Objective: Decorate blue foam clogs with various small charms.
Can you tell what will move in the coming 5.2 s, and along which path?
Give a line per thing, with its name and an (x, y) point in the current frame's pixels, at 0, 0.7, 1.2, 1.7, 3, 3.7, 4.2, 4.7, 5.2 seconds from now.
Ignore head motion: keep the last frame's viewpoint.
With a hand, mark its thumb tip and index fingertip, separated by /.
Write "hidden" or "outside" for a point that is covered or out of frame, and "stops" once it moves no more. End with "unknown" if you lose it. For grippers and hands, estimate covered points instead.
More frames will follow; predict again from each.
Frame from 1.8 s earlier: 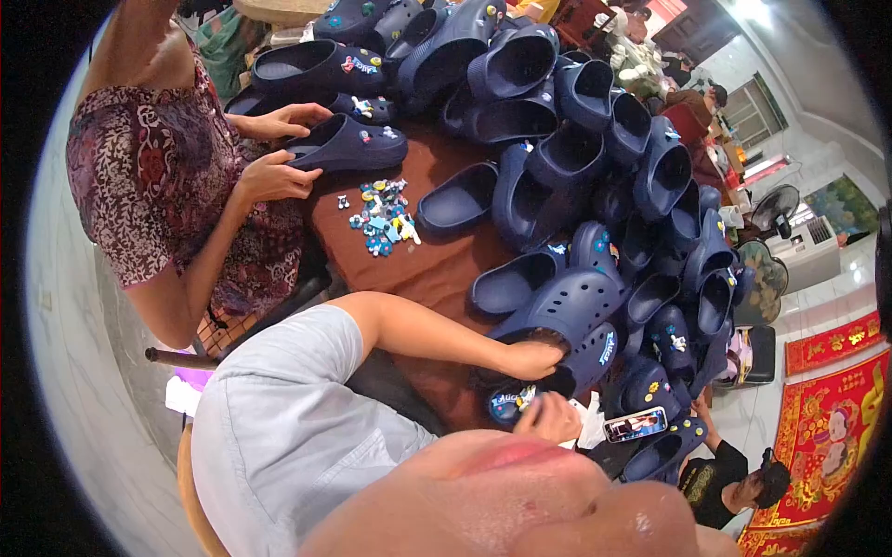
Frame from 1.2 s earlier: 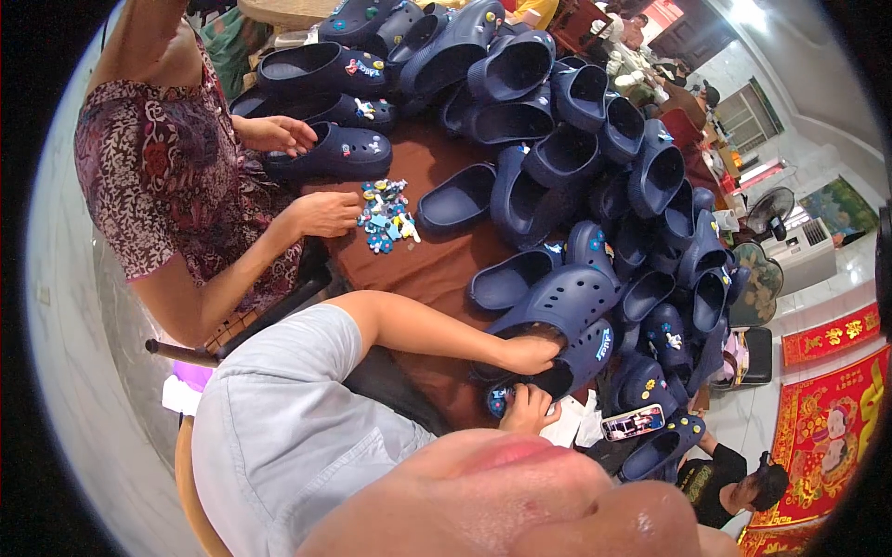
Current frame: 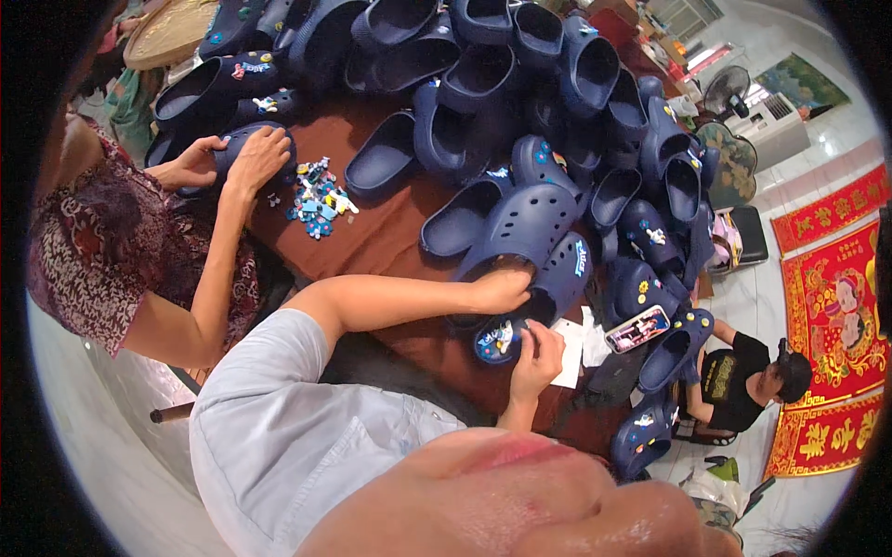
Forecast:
navy foam clog: (519, 234) (511, 241) stops
white cartoon dog charm: (505, 336) (505, 336) (505, 336) (505, 336) (520, 323) hidden hidden hidden hidden
small white charm: (525, 324) (575, 307) (578, 295) stops
right hand: (524, 333)/(531, 327) (570, 312)/(576, 310) (571, 307)/(578, 299) (568, 310)/(573, 297) (523, 330)/(525, 323) (593, 212)/(591, 209) (576, 204)/(581, 196) (560, 217)/(563, 201) (551, 224)/(561, 202)

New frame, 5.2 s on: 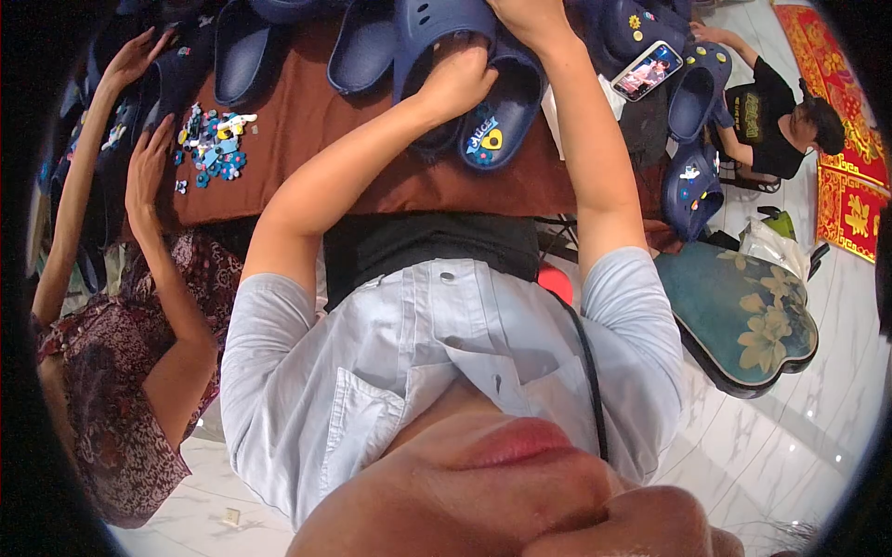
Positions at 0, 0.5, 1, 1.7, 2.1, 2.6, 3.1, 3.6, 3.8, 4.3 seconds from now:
navy foam clog: (440, 35) (441, 36) (438, 38) (437, 39) (441, 36) (440, 34) (444, 30) (451, 14) stops
yellow heart charm: (492, 139) (492, 139) (492, 139) (492, 139) (492, 139) (489, 144) (531, 71) outside outside outside
left hand: (493, 78)/(481, 56) (497, 70)/(472, 68) (496, 70)/(471, 66) (496, 74)/(472, 72) (491, 74)/(475, 63) (498, 72)/(472, 72) (500, 72)/(477, 69) (503, 76)/(484, 67) stops
right hand: outside outside outside (507, 124)/(510, 113) (495, 150)/(493, 136) (495, 150)/(493, 141) (542, 82)/(546, 69) outside outside (503, 5)/outside

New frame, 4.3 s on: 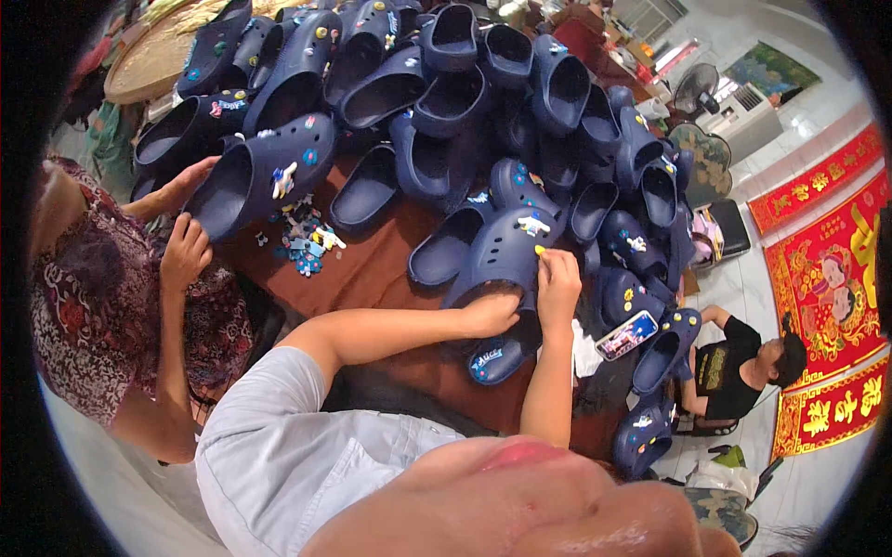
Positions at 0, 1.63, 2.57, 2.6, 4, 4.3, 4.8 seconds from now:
left hand: (517, 319)/(512, 305) (519, 319)/(521, 277) (517, 314)/(520, 275) (518, 314)/(520, 275) (515, 320)/(521, 278) (517, 320)/(523, 280) (519, 320)/(519, 296)
right hand: (544, 265)/(545, 258) (541, 272)/(545, 262) (546, 269)/(550, 263) (546, 269)/(550, 262) (543, 288)/(537, 265) (544, 291)/(537, 267) (503, 369)/(503, 354)

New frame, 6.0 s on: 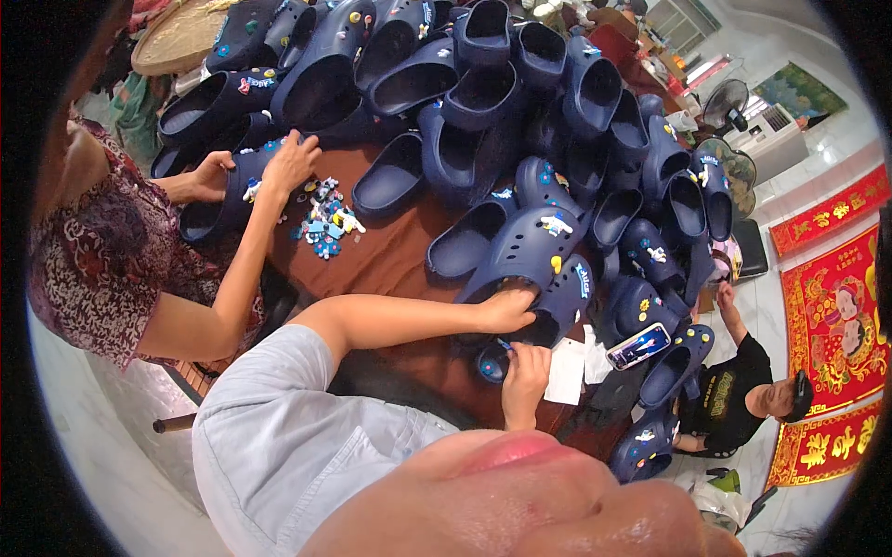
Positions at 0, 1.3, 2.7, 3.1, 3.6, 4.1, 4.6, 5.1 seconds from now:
blue flower charm: (507, 347) (501, 346) (527, 309) (524, 273) (571, 250) (523, 229) stops
left hand: (531, 319)/(528, 304) (533, 319)/(525, 306) (533, 320)/(533, 308) (543, 312)/(548, 298) (540, 317)/(538, 298) (536, 316)/(543, 291) (537, 316)/(546, 291) (537, 317)/(544, 305)
right hand: (513, 354)/(516, 347) (495, 369)/(493, 364) (534, 315)/(535, 309) (526, 284)/(529, 274) (570, 259)/(578, 255) (529, 235)/(532, 226) (526, 247)/(529, 240) (540, 275)/(540, 261)

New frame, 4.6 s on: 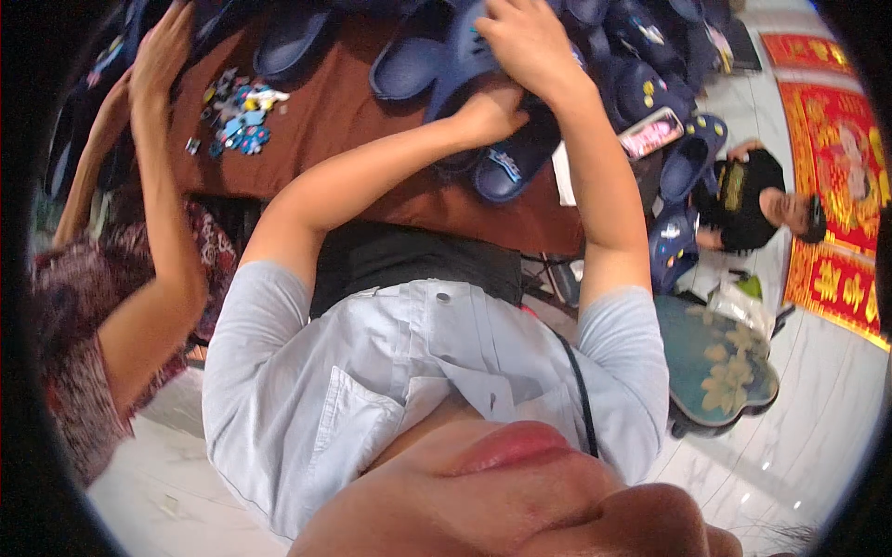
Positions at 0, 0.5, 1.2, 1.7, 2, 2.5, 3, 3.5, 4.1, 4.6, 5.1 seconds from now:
navy foam clog: (477, 58) (479, 56) (458, 86) (481, 66) (486, 59) (476, 58) (465, 56) (480, 48) (489, 51) stops
blue flower charm: hidden hidden hidden hidden (518, 144) (477, 29) (470, 41) hidden hidden hidden hidden
left hand: (526, 114)/(530, 85) (528, 116)/(532, 101) (511, 113)/(496, 96) (526, 116)/(504, 104) (524, 116)/(502, 107) (523, 118)/(524, 93) (530, 107)/(550, 85) (518, 104)/(530, 78) (525, 110)/(540, 83) (522, 105)/(534, 80) (521, 103)/(535, 78)
right hand: (492, 39)/(493, 32) (522, 66)/(518, 50) (512, 179)/(517, 166) (499, 161)/(502, 152) (516, 155)/(524, 146) (489, 46)/(484, 36) (474, 75)/(473, 66) (457, 72)/(462, 67) (459, 66)/(465, 60) (460, 75)/(467, 70) (463, 78)/(468, 74)

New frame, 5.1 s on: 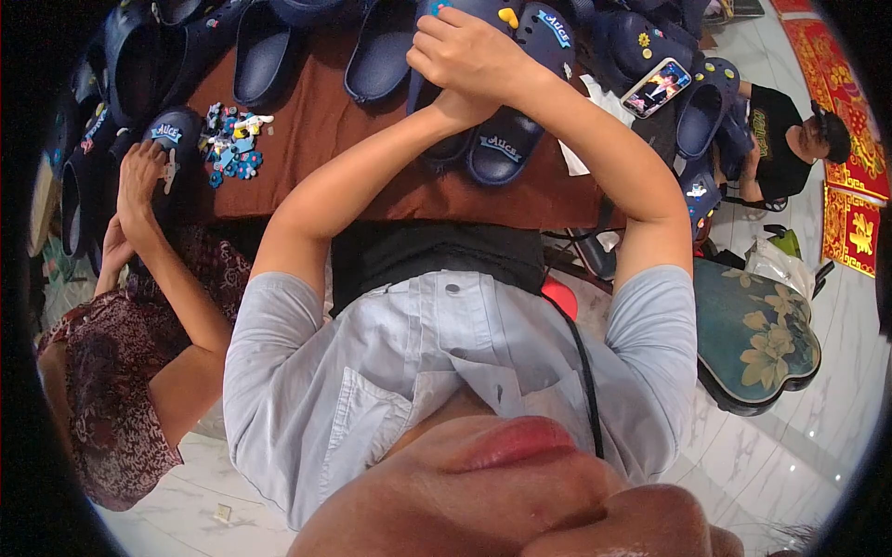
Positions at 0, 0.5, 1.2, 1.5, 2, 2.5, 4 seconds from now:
navy foam clog: (460, 33) (451, 37) (452, 42) (447, 43) (445, 28) (469, 22) (466, 16)
blue flower charm: hidden hidden hidden hidden (437, 7) (437, 21) (438, 35)
left hand: (505, 75)/(512, 47) (512, 76)/(520, 54) (519, 88)/(520, 68) (520, 83)/(521, 64) (518, 81)/(523, 60) (515, 89)/(520, 72) (517, 80)/(522, 57)
right hand: (431, 64)/(435, 59) (439, 58)/(430, 46) (469, 55)/(441, 31) (461, 61)/(433, 37) (452, 51)/(445, 37) (446, 57)/(447, 50) (465, 61)/(444, 39)

